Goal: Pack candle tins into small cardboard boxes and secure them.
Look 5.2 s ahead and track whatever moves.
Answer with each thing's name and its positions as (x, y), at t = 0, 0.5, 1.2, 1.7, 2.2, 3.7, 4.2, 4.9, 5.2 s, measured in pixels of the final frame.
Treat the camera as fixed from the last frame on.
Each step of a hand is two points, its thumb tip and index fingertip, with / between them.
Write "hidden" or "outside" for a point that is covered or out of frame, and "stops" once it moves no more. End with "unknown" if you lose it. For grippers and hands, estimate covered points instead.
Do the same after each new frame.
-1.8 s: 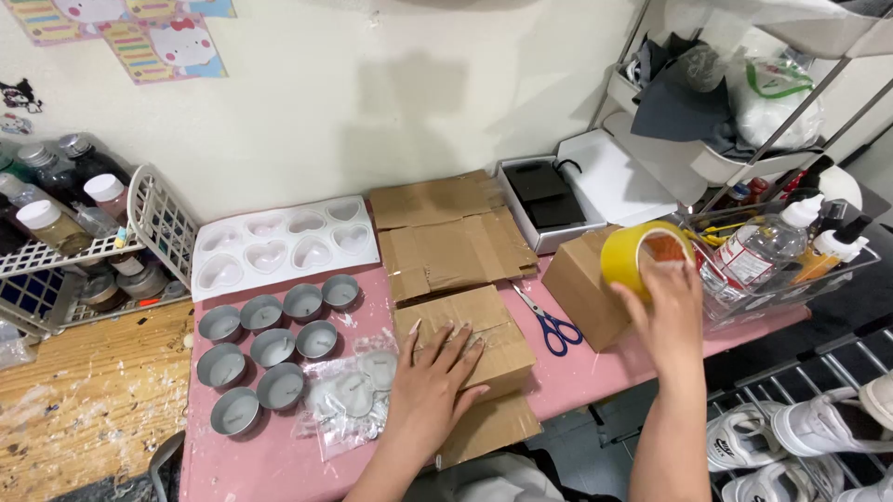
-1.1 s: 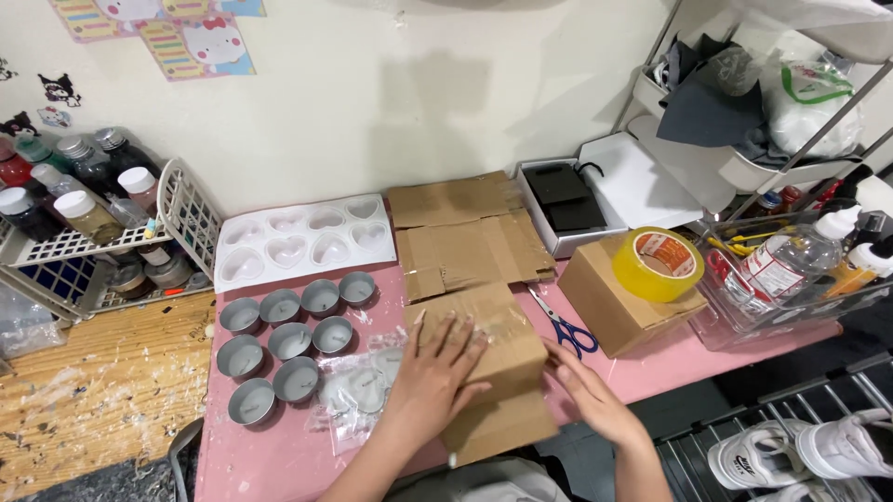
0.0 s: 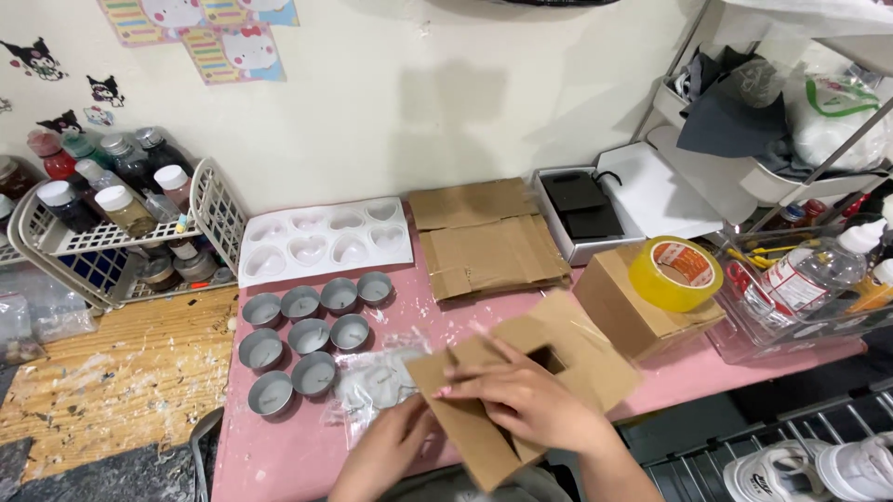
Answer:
small cardboard box: (527, 382) (535, 364) (526, 345) (502, 339) (484, 326) (493, 306) (486, 324) stops
small black gift bag: (572, 190) (572, 190) (572, 190) (572, 190) (572, 190) (584, 166) (481, 274) (432, 322) (380, 338)
left hand: (430, 420)/(431, 400) (472, 416)/(466, 407) (513, 383)/(503, 370) (465, 400)/(450, 341) (477, 392)/(457, 375) (459, 364)/(455, 340) (436, 293)/(442, 266) (428, 337)/(409, 305) (380, 360)/(377, 336)
right hand: (483, 407)/(446, 385) (541, 411)/(578, 331) (586, 349)/(628, 297) (550, 368)/(576, 313) (523, 346)/(525, 256) (595, 189)/(589, 181) (513, 290)/(525, 243) (449, 331)/(437, 287) (418, 341)/(401, 314)

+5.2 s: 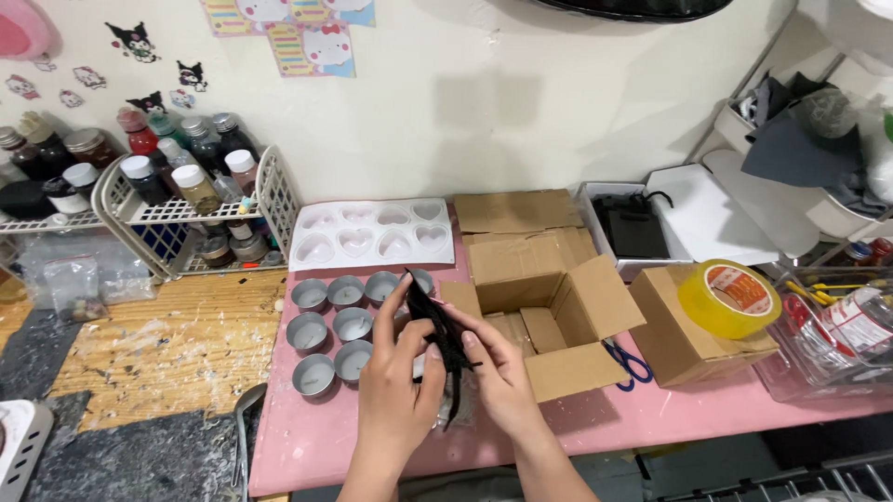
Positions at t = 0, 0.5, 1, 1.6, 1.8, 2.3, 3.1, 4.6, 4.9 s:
small black gift bag: (437, 328) (435, 340) (453, 346) (414, 353) (415, 375) (410, 390) (410, 397) (391, 405) (398, 405)
left hand: (431, 350)/(431, 327) (433, 352)/(417, 347) (439, 399)/(428, 366) (413, 391)/(418, 373) (406, 393)/(408, 375) (384, 397)/(398, 387) (387, 404)/(381, 390) (387, 428)/(377, 409) (391, 426)/(381, 408)
right hand: (467, 337)/(450, 310) (465, 338)/(453, 323) (483, 329)/(476, 314) (450, 373)/(450, 355) (436, 411)/(434, 372) (432, 424)/(429, 395) (492, 352)/(478, 383) (429, 384)/(432, 328) (435, 353)/(448, 307)

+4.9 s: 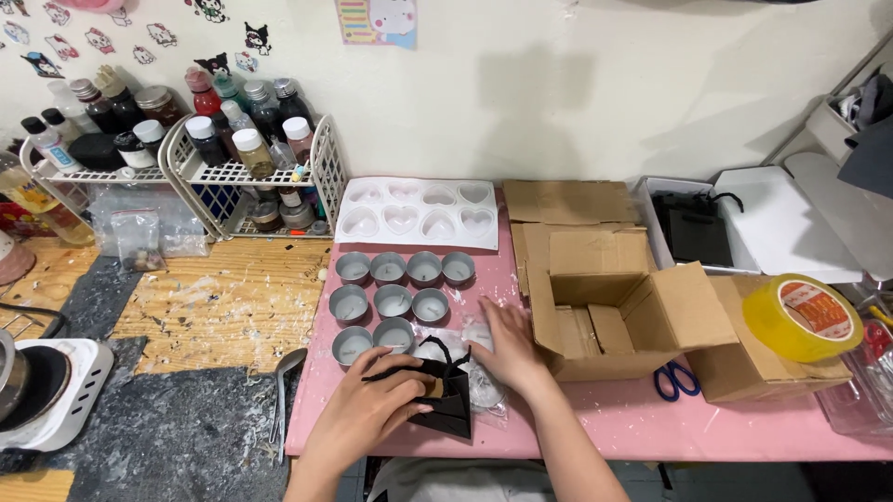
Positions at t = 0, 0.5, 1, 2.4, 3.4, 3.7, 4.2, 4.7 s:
small black gift bag: (440, 397) (440, 393) (439, 395) (448, 392) (443, 390) (450, 391) (600, 288) (586, 321)
clear plastic packet with gray candle: (480, 349) (484, 336) (477, 332) (462, 366) (445, 382) hidden hidden hidden
left hand: (425, 413)/(417, 393) (430, 408)/(420, 389) (435, 404)/(427, 386) (441, 405)/(437, 392) (434, 407)/(431, 399) (436, 404)/(432, 390) (510, 339)/(477, 273) (563, 352)/(553, 342)
right hand: (470, 340)/(487, 294) (470, 333)/(491, 303) (477, 326)/(471, 306) (491, 377)/(491, 351) (454, 398)/(458, 379) (451, 395)/(457, 382) (624, 302)/(630, 269) (606, 308)/(595, 301)

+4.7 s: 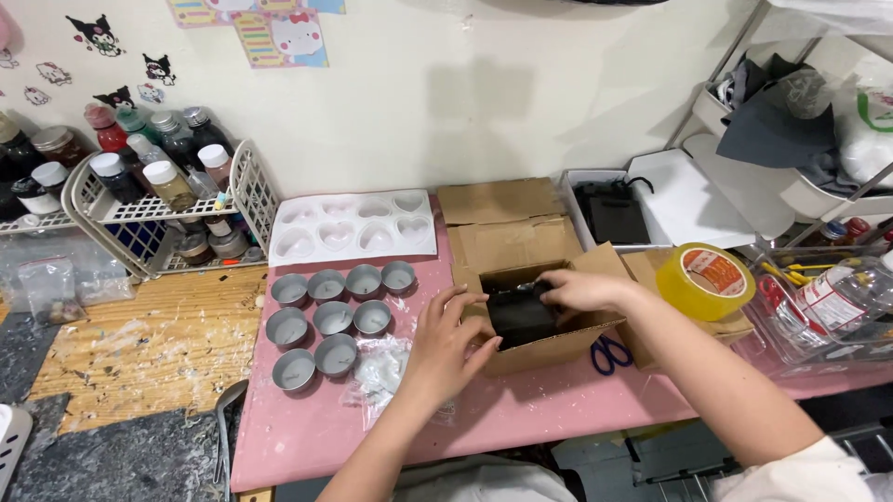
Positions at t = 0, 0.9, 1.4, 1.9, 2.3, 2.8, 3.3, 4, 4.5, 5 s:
small cardboard box: (537, 310) (520, 289) (521, 287) (517, 305) (518, 296) (522, 300) (512, 311) (510, 303) (511, 302) (515, 297)
small black gift bag: (520, 312) hidden hidden (500, 309) (500, 309) (500, 309) (500, 309) hidden hidden hidden
round gray candle tin: (371, 318) (371, 318) (364, 313) (482, 251) (543, 295) (535, 294) (535, 294) hidden hidden hidden
left hand: (496, 342)/(486, 335) (468, 357)/(480, 335) (465, 356)/(473, 326) (477, 356)/(487, 330) (494, 359)/(492, 334) (479, 345)/(484, 332) (480, 368)/(444, 313) (493, 328)/(456, 275) (497, 307)/(449, 235) (486, 277)/(466, 236)
right hand: (541, 299)/(532, 294) (397, 309)/(360, 294) (381, 318)/(346, 297) (509, 284)/(490, 248) (571, 317)/(541, 286) (563, 285)/(562, 244) (551, 371)/(560, 306) (549, 309)/(585, 255) (524, 266)/(531, 225) (515, 241)/(514, 232)

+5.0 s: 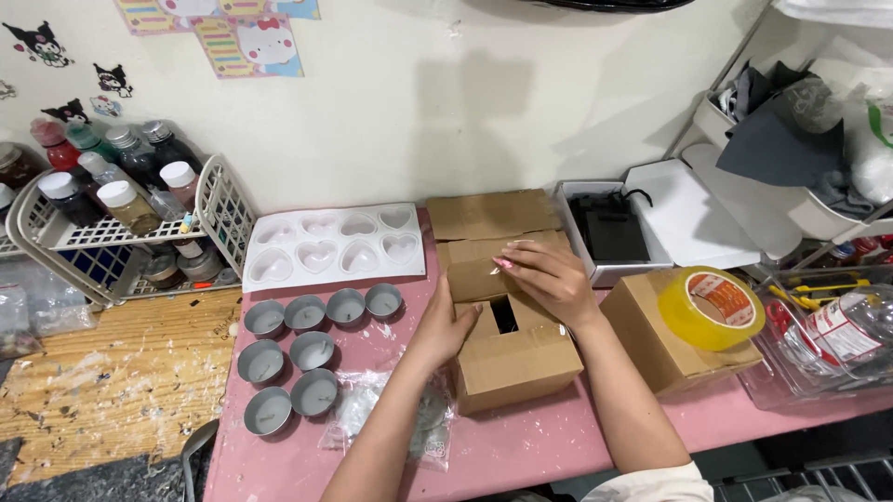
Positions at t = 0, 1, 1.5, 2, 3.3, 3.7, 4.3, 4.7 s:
small cardboard box: (511, 335) (515, 345) (508, 354) (505, 349) stops
left hand: (478, 306)/(455, 261) (505, 367)/(468, 286) (492, 357)/(494, 327) (491, 363)/(497, 326) (507, 382)/(508, 349) (504, 385)/(505, 347) (504, 387)/(488, 324) (505, 385)/(501, 331)
right hand: (510, 272)/(508, 262) (539, 310)/(535, 304) (528, 344)/(525, 334) (516, 373)/(514, 348) (530, 383)/(544, 378) (517, 387)/(533, 373) (505, 397)/(513, 383) (544, 379)/(555, 376)

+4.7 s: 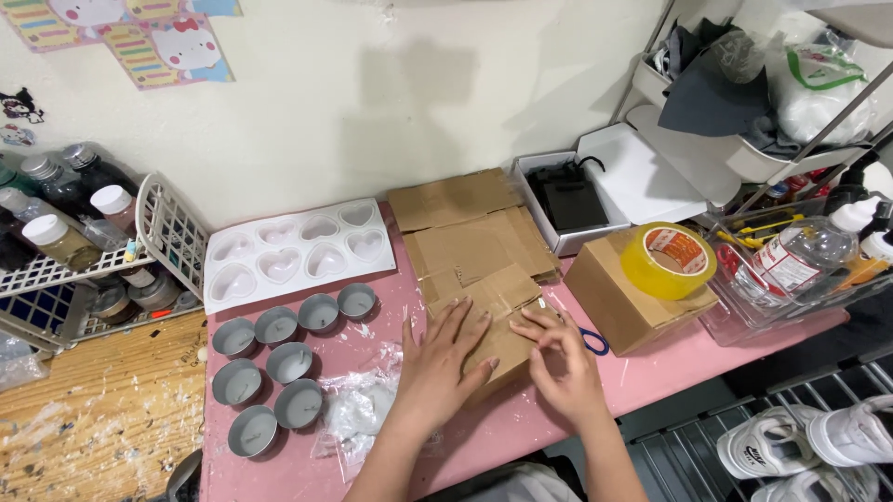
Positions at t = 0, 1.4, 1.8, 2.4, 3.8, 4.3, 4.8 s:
small cardboard box: (491, 328) (509, 341) (564, 319) (580, 305) (584, 311) stops
blue-handled scissors: (586, 336) (585, 369) (682, 378) (622, 362) (576, 406) (443, 379) (421, 379)
stack of flattened cardboard boxes: (466, 229) (466, 229) (466, 229) (466, 229) (475, 200) (219, 243) (204, 271)
left hand: (494, 364)/(483, 313) (493, 395)/(465, 334) (570, 394)/(554, 338) (570, 373)/(569, 318) (468, 243)/(467, 208) (280, 341)/(221, 340) (265, 375)/(214, 376)
right hand: (530, 352)/(541, 347) (577, 378)/(592, 344) (659, 390)/(695, 353) (607, 367)/(633, 333) (561, 404)/(574, 360) (435, 383)/(438, 335) (433, 384)/(432, 343)

